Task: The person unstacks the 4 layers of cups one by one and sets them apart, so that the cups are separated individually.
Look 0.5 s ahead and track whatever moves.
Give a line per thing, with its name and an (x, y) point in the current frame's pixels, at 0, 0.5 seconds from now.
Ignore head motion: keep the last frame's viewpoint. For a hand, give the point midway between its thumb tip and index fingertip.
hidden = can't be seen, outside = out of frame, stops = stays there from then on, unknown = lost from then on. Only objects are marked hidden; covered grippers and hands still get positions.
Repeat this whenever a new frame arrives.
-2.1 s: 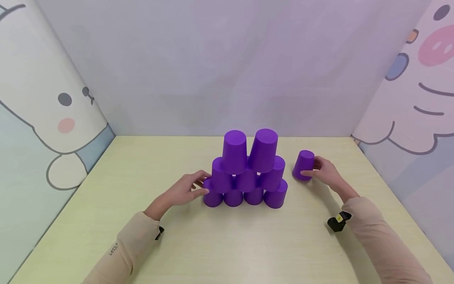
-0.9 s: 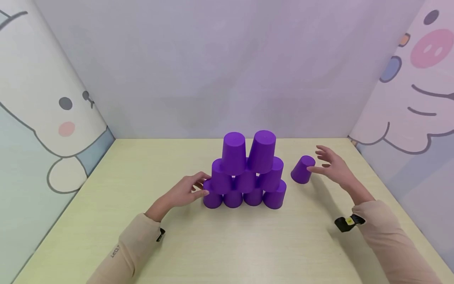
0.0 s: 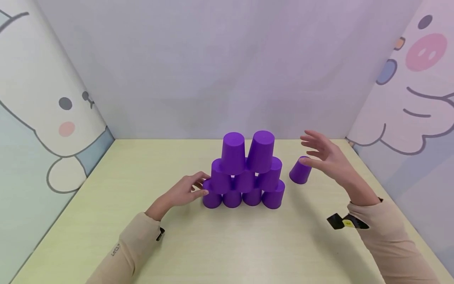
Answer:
right hand: (305, 145) (290, 146)

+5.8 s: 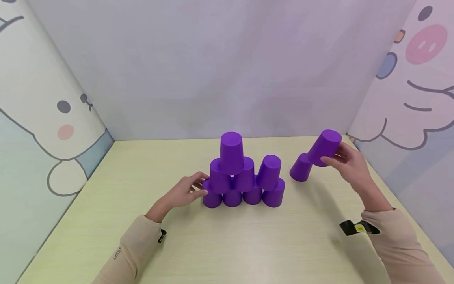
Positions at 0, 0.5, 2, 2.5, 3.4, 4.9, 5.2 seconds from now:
purple plastic cup: (325, 148) (329, 150) (327, 161) (324, 165) (322, 169) stops
right hand: (328, 150) (332, 151) (332, 162) (329, 166) (327, 169) (329, 153) (321, 152)

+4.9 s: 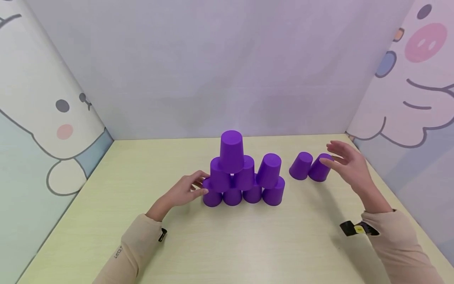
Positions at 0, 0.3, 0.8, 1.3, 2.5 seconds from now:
right hand: (329, 152) (321, 150) (307, 150) (294, 153) (259, 154)

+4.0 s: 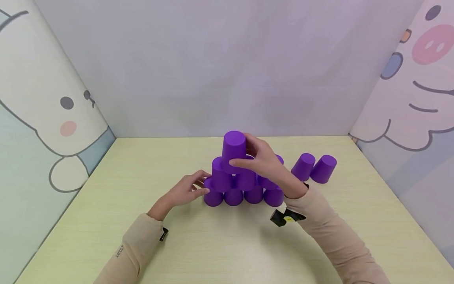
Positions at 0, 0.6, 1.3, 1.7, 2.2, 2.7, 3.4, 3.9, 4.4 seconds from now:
purple plastic cup: (234, 152) (240, 155) (252, 159) (264, 159) (275, 159) (287, 160) (304, 162) (314, 161) (325, 160)
right hand: (231, 150) (237, 153) (251, 158) (263, 158) (274, 158) (287, 159) (306, 160) (316, 159) (325, 158)

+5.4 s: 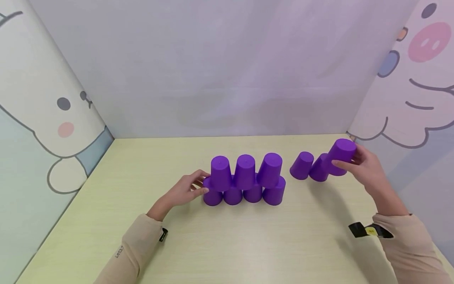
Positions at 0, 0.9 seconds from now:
purple plastic cup: (339, 157) (358, 158)
right hand: (342, 154) (359, 154)

